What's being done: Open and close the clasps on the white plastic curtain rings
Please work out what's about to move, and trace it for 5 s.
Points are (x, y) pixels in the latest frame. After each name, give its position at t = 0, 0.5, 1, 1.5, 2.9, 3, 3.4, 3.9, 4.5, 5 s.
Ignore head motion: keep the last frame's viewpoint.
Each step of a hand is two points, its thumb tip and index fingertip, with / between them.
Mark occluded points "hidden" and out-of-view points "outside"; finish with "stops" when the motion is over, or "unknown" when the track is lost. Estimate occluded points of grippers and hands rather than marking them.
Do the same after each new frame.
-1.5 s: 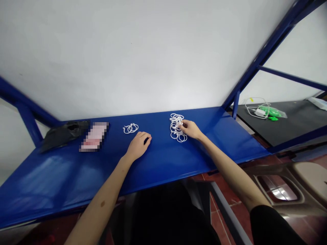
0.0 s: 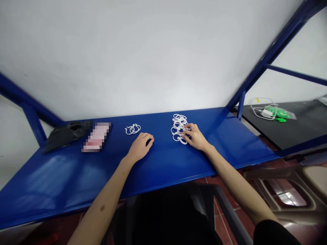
small bunch of white curtain rings: hidden hidden (184, 141) (171, 145) (162, 138) (161, 137) (160, 139) (158, 139) (160, 140) (159, 137)
left hand: (153, 140)/(154, 141) (152, 140)/(154, 141) (152, 140)/(154, 141) (162, 145)/(164, 135) (159, 143)/(161, 139) (161, 146)/(163, 143) (157, 142)/(158, 147) (157, 143)/(156, 149) (161, 146)/(158, 150) (158, 143)/(157, 145)
right hand: (183, 136)/(181, 135) (186, 138)/(183, 137) (185, 144)/(184, 145) (174, 150)/(174, 150) (162, 143)/(164, 143) (162, 142)/(163, 142) (162, 143)/(162, 145) (159, 146)/(160, 147) (161, 147)/(164, 147) (160, 144)/(159, 143)

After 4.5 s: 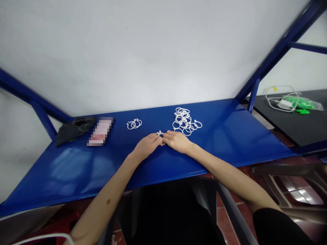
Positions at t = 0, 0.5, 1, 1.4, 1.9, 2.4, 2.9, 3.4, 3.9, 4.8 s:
small bunch of white curtain rings: (161, 135) (159, 133) (126, 125) stops
white plastic curtain ring: hidden (178, 132) (178, 132) (178, 132) (165, 133) (158, 132) (150, 132) (153, 133) (154, 132) (161, 135)
white plastic curtain ring: hidden hidden hidden hidden hidden hidden (185, 131) (178, 133) (173, 136) (167, 135)
white plastic curtain ring: hidden hidden hidden hidden hidden hidden (176, 123) (169, 124) (166, 125) (166, 125)
left hand: (162, 141)/(160, 145) (159, 138)/(159, 140) (132, 128)/(134, 127) (132, 130)/(130, 126) (160, 138)/(160, 133) (158, 137)/(161, 137) (153, 134)/(152, 136) (155, 134)/(155, 136) (156, 134)/(156, 135) (165, 141)/(164, 140)
right hand: (162, 142)/(165, 142) (161, 139)/(160, 138) (179, 125)/(179, 123) (179, 136)/(178, 134) (166, 137)/(166, 138) (170, 132)/(167, 128) (184, 128)/(183, 127) (175, 130)/(175, 130) (171, 133)/(169, 132) (170, 141)/(169, 141)

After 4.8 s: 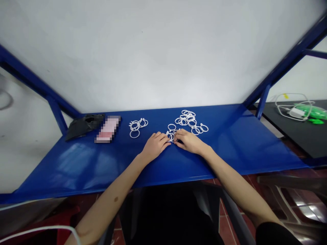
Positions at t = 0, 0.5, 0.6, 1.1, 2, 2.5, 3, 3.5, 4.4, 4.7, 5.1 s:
left hand: (170, 143)/(169, 141) (165, 138)/(164, 139) (165, 138)/(164, 141) (167, 142)/(164, 140) (164, 141)/(165, 133) (167, 142)/(167, 131) (170, 143)/(168, 130) stops
right hand: (175, 143)/(174, 143) (175, 139)/(173, 139) (176, 136)/(173, 137) (170, 141)/(167, 141) (170, 141)/(168, 141) (172, 141)/(168, 143) (173, 141)/(171, 141) (172, 141)/(169, 140) (173, 142)/(170, 139) (173, 141)/(170, 140) (172, 141)/(173, 141)

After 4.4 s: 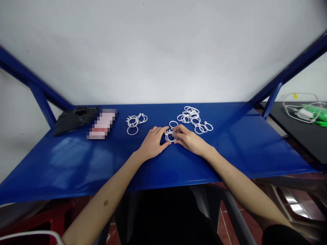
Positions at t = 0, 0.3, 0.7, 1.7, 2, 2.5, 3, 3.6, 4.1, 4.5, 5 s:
white plastic curtain ring: (170, 136) (169, 136) (171, 136) (170, 135) (169, 135) (169, 138) (168, 137) (140, 119) (134, 119) (135, 121) (135, 122)
white plastic curtain ring: (172, 137) (171, 137) (172, 137) (171, 136) (170, 136) (170, 139) (169, 138) (143, 120) (139, 123) (139, 125) (139, 126)
left hand: (169, 141)/(170, 129) (170, 142)/(170, 129) (170, 142)/(170, 128) (169, 140)/(166, 142) (167, 137)/(165, 141) (168, 142)/(167, 147) (164, 140)/(165, 144) (143, 124)/(144, 122) (138, 122)/(139, 121) (142, 124)/(144, 121) (179, 140)/(180, 138)
right hand: (175, 141)/(171, 137) (175, 140)/(171, 139) (173, 140)/(175, 140) (172, 139)/(173, 142) (170, 139)/(172, 142) (172, 142)/(174, 146) (170, 140)/(171, 143) (184, 125)/(182, 120) (197, 120)/(198, 118) (208, 120)/(207, 121) (207, 127)/(207, 126)

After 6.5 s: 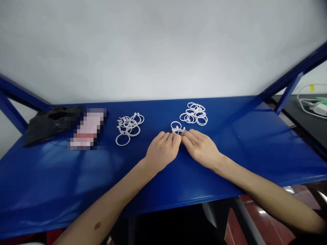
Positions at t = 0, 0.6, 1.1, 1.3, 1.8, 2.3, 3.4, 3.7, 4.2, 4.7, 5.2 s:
white plastic curtain ring: (176, 125) (176, 125) (175, 126) (169, 129) (168, 132) (166, 136) (166, 135) (167, 134) (169, 135) (171, 132) (171, 132)
white plastic curtain ring: (177, 133) (136, 122) (138, 122) (138, 122) (138, 122) (138, 122) hidden hidden hidden hidden hidden
white plastic curtain ring: (180, 133) (140, 122) (143, 121) (143, 121) (143, 121) (143, 121) hidden hidden hidden hidden hidden
white plastic curtain ring: hidden (182, 135) (184, 128) (183, 128) (184, 117) (176, 117) (173, 123) (169, 132) (170, 134) (172, 132) (172, 132)
left hand: (176, 137)/(175, 145) (146, 122)/(146, 122) (166, 134)/(174, 125) (171, 136)/(172, 134) (167, 129)/(169, 127) (165, 128)/(165, 127) (165, 139)/(162, 136) (167, 139)/(162, 135) (167, 140)/(166, 142) (170, 136)/(168, 138) (173, 136)/(167, 141)
right hand: (182, 140)/(181, 143) (181, 143)/(182, 135) (186, 135)/(183, 134) (185, 134)/(183, 135) (189, 122)/(188, 119) (187, 123)/(186, 122) (173, 127)/(174, 126) (172, 138)/(173, 139) (171, 142)/(171, 143) (175, 137)/(173, 139) (175, 137)/(176, 142)

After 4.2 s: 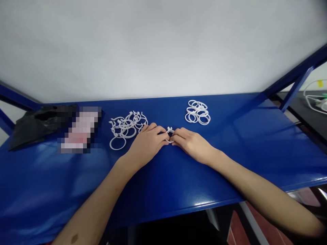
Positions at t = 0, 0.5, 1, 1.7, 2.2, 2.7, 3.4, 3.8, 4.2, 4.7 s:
white plastic curtain ring: (170, 135) (172, 132) (172, 132) (140, 117) (135, 118) stops
white plastic curtain ring: (171, 134) (173, 132) (173, 132) (142, 117) (137, 117) stops
white plastic curtain ring: hidden hidden hidden hidden (190, 117) (176, 130) (174, 136) stops
white plastic curtain ring: hidden hidden hidden hidden (191, 110) (180, 123) (172, 127) (164, 126) (168, 129) (171, 133)
left hand: (167, 140)/(167, 142) (171, 137)/(169, 139) (174, 136)/(168, 141) (141, 122)/(146, 122) (163, 130)/(166, 127) (174, 139)/(173, 140) (165, 133)/(171, 129) (166, 132)/(168, 130) (171, 135)/(172, 133) (175, 140)/(176, 139)
right hand: (172, 143)/(172, 143) (176, 138)/(174, 140) (176, 138)/(178, 142) (185, 125)/(183, 117) (192, 121)/(192, 119) (178, 134)/(180, 135) (176, 141)/(177, 141) (175, 141)/(177, 141) (177, 141)/(177, 137) (178, 139)/(179, 136)

